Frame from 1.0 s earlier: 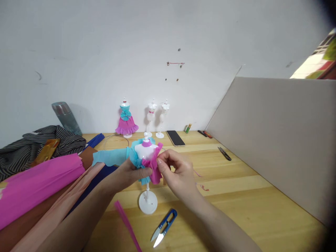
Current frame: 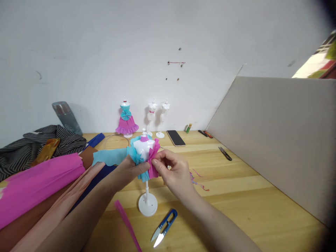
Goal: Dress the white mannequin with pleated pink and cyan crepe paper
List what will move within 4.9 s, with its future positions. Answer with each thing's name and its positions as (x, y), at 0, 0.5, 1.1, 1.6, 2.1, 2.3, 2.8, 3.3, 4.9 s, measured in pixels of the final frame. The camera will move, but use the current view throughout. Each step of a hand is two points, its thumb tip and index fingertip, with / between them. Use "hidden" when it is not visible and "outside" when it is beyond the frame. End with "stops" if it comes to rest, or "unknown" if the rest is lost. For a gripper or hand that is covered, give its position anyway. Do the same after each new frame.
pleated pink crepe paper: (153, 157) (154, 157) (147, 154) (153, 153) (153, 155) (153, 151) (155, 154) (153, 155) (157, 151)
pleated cyan crepe paper: (136, 155) (136, 156) (133, 152) (137, 155) (139, 155) (138, 154) (139, 156) (140, 157) (149, 150)
left hand: (151, 162)/(154, 151) (151, 163)/(154, 152) (147, 156)/(152, 153) (150, 160)/(153, 158) (152, 159)/(155, 156) (152, 157)/(155, 156) (154, 158)/(158, 155) (150, 156)/(156, 158) (148, 161)/(143, 164)
right hand: (153, 160)/(155, 164) (154, 160)/(157, 168) (156, 158)/(155, 159) (152, 160)/(153, 168) (150, 160)/(153, 163) (152, 158)/(150, 160) (147, 162)/(148, 153) (146, 160)/(147, 162) (150, 154)/(150, 157)

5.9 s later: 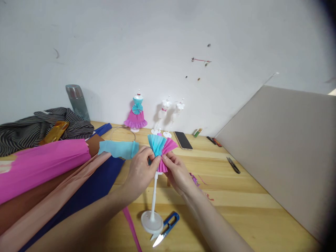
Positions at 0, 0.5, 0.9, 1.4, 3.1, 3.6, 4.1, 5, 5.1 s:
white miniature mannequin on stand: (159, 158) (157, 158) (157, 158) (164, 155) (166, 169) (167, 171) (167, 163) (167, 156) (167, 155)
pleated pink crepe paper: (166, 152) (164, 151) (164, 151) (173, 151) (182, 185) (183, 179) (184, 173) (178, 153) (178, 153)
pleated cyan crepe paper: (156, 147) (154, 147) (154, 147) (162, 149) (155, 177) (157, 181) (158, 166) (164, 149) (165, 149)
left hand: (157, 156)/(152, 163) (154, 155)/(149, 164) (154, 157)/(150, 164) (155, 149)/(153, 163) (153, 168)/(163, 162) (153, 183)/(172, 165) (161, 168)/(161, 167) (160, 158)/(154, 159) (161, 160)/(155, 161)
right hand: (162, 155)/(161, 158) (160, 155)/(158, 158) (159, 155)/(159, 160) (165, 152)/(163, 154) (158, 183)/(162, 173) unknown

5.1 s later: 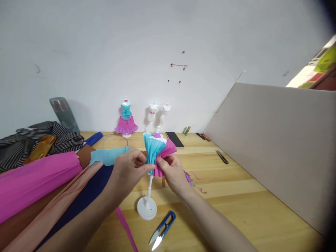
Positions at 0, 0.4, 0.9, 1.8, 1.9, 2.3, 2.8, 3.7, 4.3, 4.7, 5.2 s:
pleated pink crepe paper: (165, 153) (165, 153) (165, 155) (163, 155) (162, 154) (164, 158) (163, 158) (163, 160) (164, 158) (163, 158) (164, 162)
pleated cyan crepe paper: (152, 151) (152, 151) (151, 153) (147, 154) (147, 155) (146, 155) (145, 155) (148, 154) (147, 154) (146, 155) (145, 160)
right hand: (155, 157)/(156, 158) (156, 157)/(156, 157) (154, 158)/(154, 158) (151, 160)/(153, 160) (152, 161)/(154, 161) (151, 164)/(154, 163) (151, 164)/(153, 162) (154, 166)/(156, 163) (153, 163)/(157, 162) (151, 160)/(156, 160) (149, 166)/(154, 167)

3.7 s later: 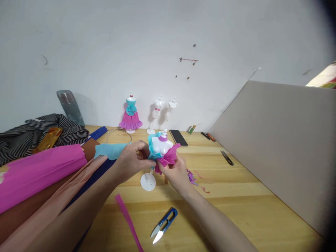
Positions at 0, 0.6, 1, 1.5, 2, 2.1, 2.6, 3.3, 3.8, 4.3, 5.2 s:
pleated pink crepe paper: (169, 157) (169, 155) (168, 155) (170, 159) (178, 148) (179, 148) (176, 151) (173, 153) (172, 153) (170, 153) (168, 154)
pleated cyan crepe paper: (153, 150) (152, 150) (151, 151) (150, 156) (161, 149) (163, 149) (159, 152) (156, 155) (156, 153) (153, 151) (152, 151)
left hand: (155, 162)/(151, 157) (157, 158)/(149, 157) (156, 157)/(149, 156) (157, 163)/(145, 158) (161, 167)/(156, 157) (159, 166)/(158, 156) (151, 159)/(150, 164) (144, 158)/(147, 162) (151, 156)/(145, 166) (154, 156)/(150, 157) (154, 156)/(148, 154)
right hand: (158, 162)/(161, 160) (157, 159)/(162, 159) (156, 157)/(161, 157) (154, 162)/(159, 163) (162, 155)/(162, 157) (163, 155)/(162, 157) (160, 159)/(160, 160) (157, 161)/(160, 166) (158, 159)/(161, 162) stops

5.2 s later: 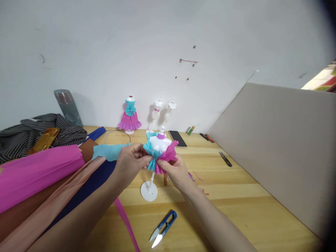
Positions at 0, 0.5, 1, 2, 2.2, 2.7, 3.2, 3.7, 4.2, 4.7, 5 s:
white miniature mannequin on stand: (158, 154) (158, 153) (159, 153) (153, 163) (153, 163) (156, 161) (156, 169) (154, 165) (154, 165) (155, 164) (153, 161)
pleated pink crepe paper: (168, 155) (167, 153) (167, 153) (161, 158) (162, 160) (169, 162) (170, 168) (166, 162) (163, 161) (164, 161) (162, 155)
pleated cyan crepe paper: (152, 153) (152, 150) (151, 148) (149, 156) (149, 156) (148, 156) (152, 163) (150, 159) (149, 158) (150, 158) (150, 155)
narrow pink paper strip: (127, 223) (127, 223) (127, 223) (127, 223) (127, 223) (127, 223) (127, 223) (127, 223) (127, 223) (127, 223) (123, 238)
left hand: (153, 158)/(148, 156) (150, 155)/(152, 161) (153, 158)/(156, 162) (154, 157)/(157, 157) (153, 158)/(159, 158) (157, 164)/(164, 159) (159, 169)/(166, 162) (154, 162)/(161, 161) (154, 158)/(160, 156) (156, 159)/(164, 157) (156, 157)/(163, 154)
right hand: (157, 160)/(157, 162) (157, 157)/(157, 160) (157, 157)/(157, 160) (155, 160)/(152, 161) (154, 164)/(150, 163) (157, 170)/(160, 172) (162, 176)/(156, 173) (158, 169)/(157, 171) (156, 166)/(156, 167) (156, 166)/(159, 170) (155, 162)/(166, 166)

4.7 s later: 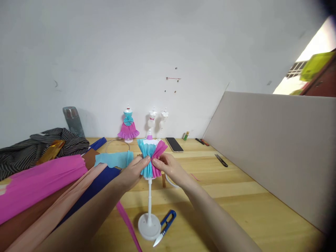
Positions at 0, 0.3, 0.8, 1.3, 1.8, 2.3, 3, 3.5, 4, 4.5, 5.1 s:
white miniature mannequin on stand: (150, 160) (149, 158) (148, 158) (149, 158) (150, 159) (151, 159) (148, 150) (148, 151) (152, 154) stops
pleated pink crepe paper: (158, 157) (156, 153) (155, 154) (159, 148) (163, 147) (162, 148) (160, 154) (165, 152) (166, 157) (166, 156) (166, 154)
pleated cyan crepe paper: (146, 156) (146, 154) (145, 154) (147, 154) (148, 157) (148, 156) (143, 151) (143, 150) (142, 145) (140, 146) (139, 146)
narrow pink paper strip: (129, 225) (125, 227) (119, 222) stops
left hand: (151, 155)/(158, 155) (150, 153)/(157, 152) (150, 155)/(155, 156) (151, 157)/(155, 159) (153, 159)/(158, 159) (152, 159)/(157, 160) (146, 154)/(151, 150) (150, 153)/(150, 152) (149, 153)/(146, 163) (141, 144)/(145, 148) (147, 151)/(148, 150)
right hand: (150, 161)/(155, 166) (151, 158)/(160, 162) (153, 159)/(158, 164) (155, 158)/(158, 164) (158, 159)/(163, 169) (154, 160)/(161, 170) (148, 158)/(149, 150) (156, 151)/(155, 153) (153, 155)/(157, 158) (155, 155)/(159, 160) (156, 154)/(160, 158)

